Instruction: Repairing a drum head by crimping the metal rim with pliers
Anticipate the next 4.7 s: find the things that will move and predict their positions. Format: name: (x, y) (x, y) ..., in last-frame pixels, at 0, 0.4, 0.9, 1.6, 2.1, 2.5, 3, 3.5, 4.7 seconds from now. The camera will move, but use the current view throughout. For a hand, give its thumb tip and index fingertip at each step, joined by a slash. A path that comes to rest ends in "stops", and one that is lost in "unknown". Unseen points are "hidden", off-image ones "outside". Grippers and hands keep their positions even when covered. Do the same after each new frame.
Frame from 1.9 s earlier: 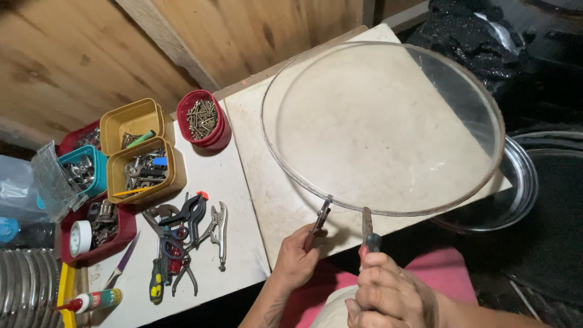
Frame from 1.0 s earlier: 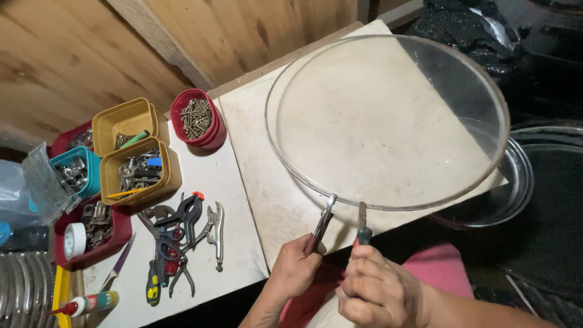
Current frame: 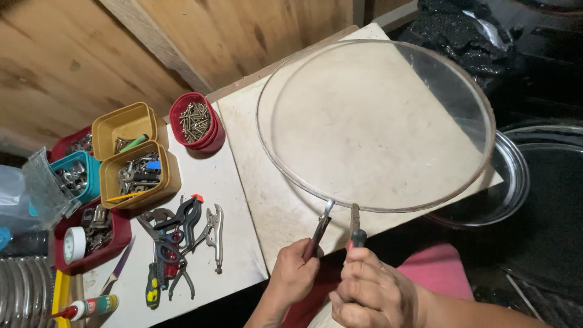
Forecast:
maroon-handled slip-joint pliers: (320, 230) (324, 231) (325, 234) (322, 238) (306, 232) (300, 229) (299, 232) (315, 234) (276, 229)
red and black long-nose pliers: (356, 243) (356, 245) (353, 244) (357, 248) (360, 250) (362, 251) (364, 251) (356, 245) (335, 237)
left hand: (314, 259)/(319, 260) (318, 260)/(330, 247) (320, 264)/(328, 249) (313, 265)/(315, 266) (300, 262)/(309, 254) (297, 258)/(297, 258) (296, 261)/(302, 257) (305, 266)/(313, 261) (278, 249)/(277, 245)
right hand: (331, 292)/(346, 308) (330, 294)/(344, 309) (329, 290)/(340, 307) (336, 297)/(343, 305) (340, 299)/(351, 310) (340, 299)/(354, 311) (342, 300)/(354, 311) (338, 297)/(342, 304) (318, 281)/(317, 282)

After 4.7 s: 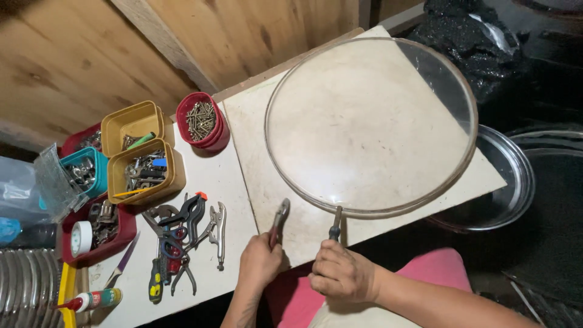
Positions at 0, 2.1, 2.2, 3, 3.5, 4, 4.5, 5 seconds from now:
clear drum head with metal rim: (371, 126) (360, 127) (360, 128) (356, 132) (347, 121) stops
red and black long-nose pliers: (334, 237) (307, 246) (307, 247) (308, 248) (298, 243) (307, 236) (302, 249) (308, 253)
left hand: (279, 249)/(278, 245) (302, 253)/(306, 246) (301, 253)/(305, 246) (302, 256)/(309, 250) (293, 261)/(302, 247) (317, 254)/(312, 244) (311, 263)/(314, 259) (315, 270)/(320, 265)

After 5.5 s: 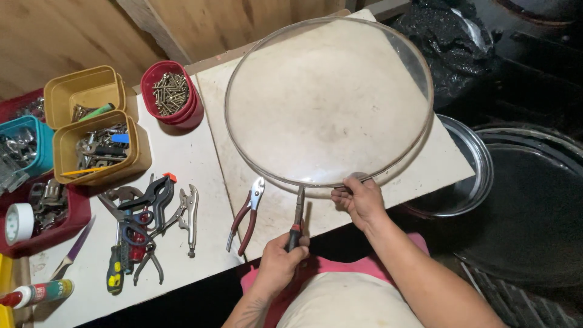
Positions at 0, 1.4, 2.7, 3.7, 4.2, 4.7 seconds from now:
clear drum head with metal rim: (329, 102) (334, 99) (335, 101) (333, 107) (334, 108) (336, 114)
red and black long-nose pliers: (296, 233) (315, 227) (314, 223) (314, 228) (324, 226) (343, 232)
left hand: (306, 251)/(307, 248) (313, 245)/(321, 240) (314, 228)/(319, 228) (315, 236)/(316, 234) (323, 228)/(328, 231) (264, 228)/(240, 211)
right hand: (345, 180)/(348, 184) (342, 186)/(345, 186) (340, 188)/(342, 190) (336, 209)/(337, 217) (306, 281)/(303, 253) (332, 270)/(340, 275)

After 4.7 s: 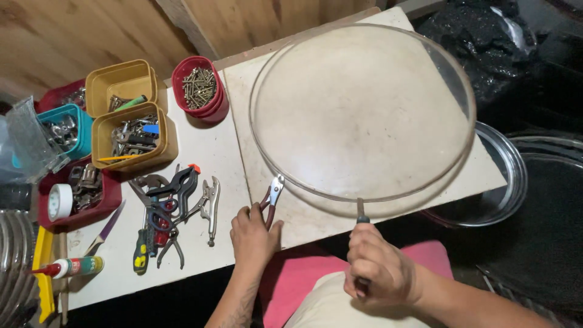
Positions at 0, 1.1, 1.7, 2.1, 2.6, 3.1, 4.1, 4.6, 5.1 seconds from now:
maroon-handled slip-joint pliers: (269, 206) (289, 213) (289, 215) (292, 213) (296, 216) (298, 216) (304, 220) stops
left hand: (281, 222)/(259, 204) (286, 235)/(299, 219) (286, 236)/(299, 221) (285, 238)/(292, 236) (289, 239)/(300, 229) (290, 243)/(303, 227) (295, 243)/(308, 223) (296, 244)/(304, 242) (299, 244)/(311, 228)
right hand: (349, 269)/(357, 274) (361, 285)/(386, 294) (359, 285)/(378, 288) (352, 282)/(374, 290) (350, 280)/(376, 290) (348, 278)/(370, 288) (345, 289)/(364, 296) stops

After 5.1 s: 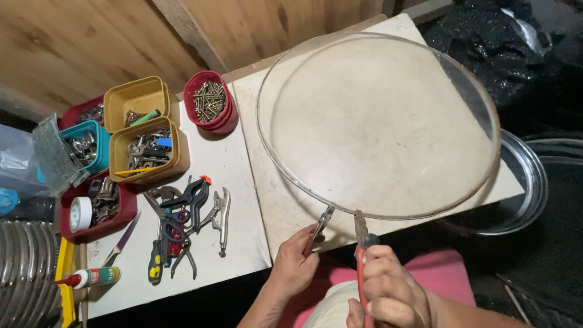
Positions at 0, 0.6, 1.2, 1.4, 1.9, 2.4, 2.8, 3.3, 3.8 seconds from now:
maroon-handled slip-joint pliers: (318, 231) (318, 231) (322, 232) (324, 235) (326, 236) (329, 238) (315, 234) (299, 228) (295, 224)
red and black long-nose pliers: (366, 248) (358, 249) (356, 246) (354, 248) (354, 247) (355, 245) (358, 249) (360, 250) (365, 250)
left hand: (310, 255)/(321, 238) (310, 259)/(317, 251) (314, 260)/(316, 263) (313, 266)/(321, 258) (317, 265)/(325, 258) (319, 265)/(321, 266) (306, 260)/(310, 262) (295, 255)/(298, 252) (291, 249)/(285, 248)
right hand: (355, 305)/(375, 311) (341, 302)/(370, 314) (340, 295)/(359, 305) (336, 299)/(355, 308) (337, 296)/(349, 304) (340, 290)/(352, 299) (341, 294)/(356, 305) (345, 298)/(358, 305) (351, 293)/(360, 303)

